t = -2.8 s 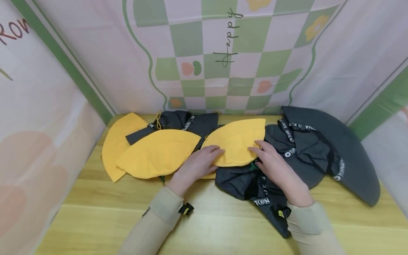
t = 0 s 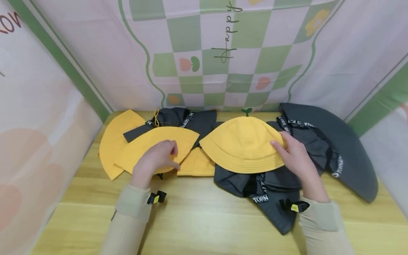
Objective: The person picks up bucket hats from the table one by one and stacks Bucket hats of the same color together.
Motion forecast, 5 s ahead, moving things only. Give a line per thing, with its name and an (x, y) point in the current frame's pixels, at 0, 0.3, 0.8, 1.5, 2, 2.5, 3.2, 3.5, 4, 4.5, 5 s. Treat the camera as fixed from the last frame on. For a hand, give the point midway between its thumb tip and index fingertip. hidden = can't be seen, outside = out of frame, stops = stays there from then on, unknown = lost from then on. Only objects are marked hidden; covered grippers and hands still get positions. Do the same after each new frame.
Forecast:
yellow bucket hat with sprout: (244, 145) (243, 145) (244, 145) (244, 144) (242, 143) (242, 139) (248, 132) (249, 130) (243, 123) hidden hidden
yellow bucket hat with sprout: (156, 145) (157, 145) (158, 143) (170, 139) (184, 145) (196, 150) (225, 151) (227, 150) (228, 148) stops
left hand: (186, 162) (179, 169) (174, 153) (159, 125) (180, 128) (195, 137) (229, 128) (231, 127) (229, 125) (213, 135) (216, 134)
right hand: (281, 138) (281, 138) (281, 137) (282, 136) (281, 135) (280, 134) (274, 136) (271, 140) (262, 149) (267, 142) (269, 143)

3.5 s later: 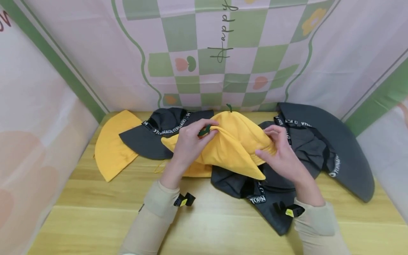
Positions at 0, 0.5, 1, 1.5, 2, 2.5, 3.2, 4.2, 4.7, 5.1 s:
yellow bucket hat with sprout: (245, 130) (239, 123) hidden hidden hidden hidden hidden hidden hidden hidden
yellow bucket hat with sprout: (222, 152) (223, 149) (225, 144) (226, 146) (228, 150) (227, 148) (232, 147) (253, 143) stops
yellow bucket hat with sprout: (197, 171) (197, 171) (197, 171) (197, 171) (197, 171) (197, 171) (197, 171) (197, 171) (203, 165) (206, 156)
left hand: (227, 128) (225, 126) (210, 135) (212, 135) (214, 134) (214, 137) (219, 133) (211, 154) (207, 173) (207, 160)
right hand: (268, 140) (258, 149) (264, 143) (266, 143) (269, 144) (271, 140) (275, 136) (296, 135) stops

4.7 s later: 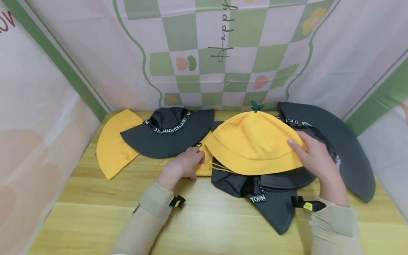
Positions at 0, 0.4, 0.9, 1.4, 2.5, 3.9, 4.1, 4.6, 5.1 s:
yellow bucket hat with sprout: (254, 142) (255, 143) (258, 140) (260, 140) (265, 138) (262, 143) (264, 143) (266, 142) (272, 140)
yellow bucket hat with sprout: (201, 163) (203, 154) (202, 140) (191, 135) (186, 130) (209, 133) (216, 133) (228, 137) (236, 140)
left hand: (207, 171) (207, 159) (200, 137) (181, 124) (160, 114) (176, 114) (182, 115) (189, 118) (190, 117)
right hand: (298, 136) (299, 137) (304, 138) (306, 134) (311, 130) (292, 134) stops

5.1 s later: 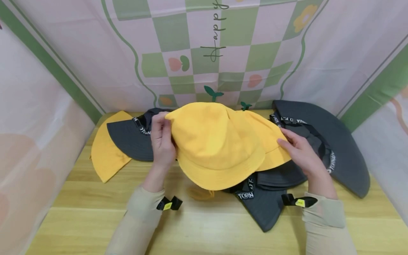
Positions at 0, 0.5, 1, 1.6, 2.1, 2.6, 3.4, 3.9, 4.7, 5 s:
yellow bucket hat with sprout: (214, 145) (229, 151) (238, 150) (242, 145) (240, 149) (238, 153) (238, 146) (238, 143) (230, 150) (230, 150)
left hand: (182, 118) (207, 125) (217, 128) (223, 131) (220, 144) (222, 138) (218, 142) (218, 133) (209, 136) (198, 138)
right hand: (286, 132) (284, 132) (283, 133) (280, 139) (276, 144) (275, 152) (279, 136) (279, 134) (268, 140) unknown

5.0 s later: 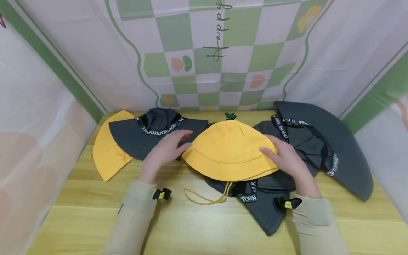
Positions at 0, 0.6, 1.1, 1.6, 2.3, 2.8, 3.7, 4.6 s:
yellow bucket hat with sprout: (110, 146) (110, 146) (110, 146) (107, 142) (106, 139) (110, 135) (73, 121) (133, 129)
left hand: (200, 138) (155, 146) (137, 154) (132, 158) (129, 150) (115, 135) (45, 115) (108, 109)

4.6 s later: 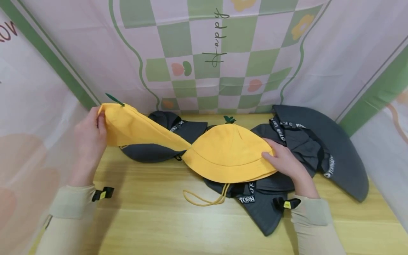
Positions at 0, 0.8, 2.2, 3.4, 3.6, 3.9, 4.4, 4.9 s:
yellow bucket hat with sprout: (230, 153) (239, 153) hidden hidden hidden hidden hidden hidden
yellow bucket hat with sprout: (135, 129) (183, 140) (227, 153) (223, 155) (223, 155) (225, 152) (224, 139) (210, 135)
left hand: (112, 111) (171, 121) (207, 136) (212, 141) (210, 149) (204, 154) (196, 131) (183, 117)
right hand: (270, 145) (270, 145) (265, 146) (263, 143) (265, 142) (267, 141) (268, 136) (257, 138)

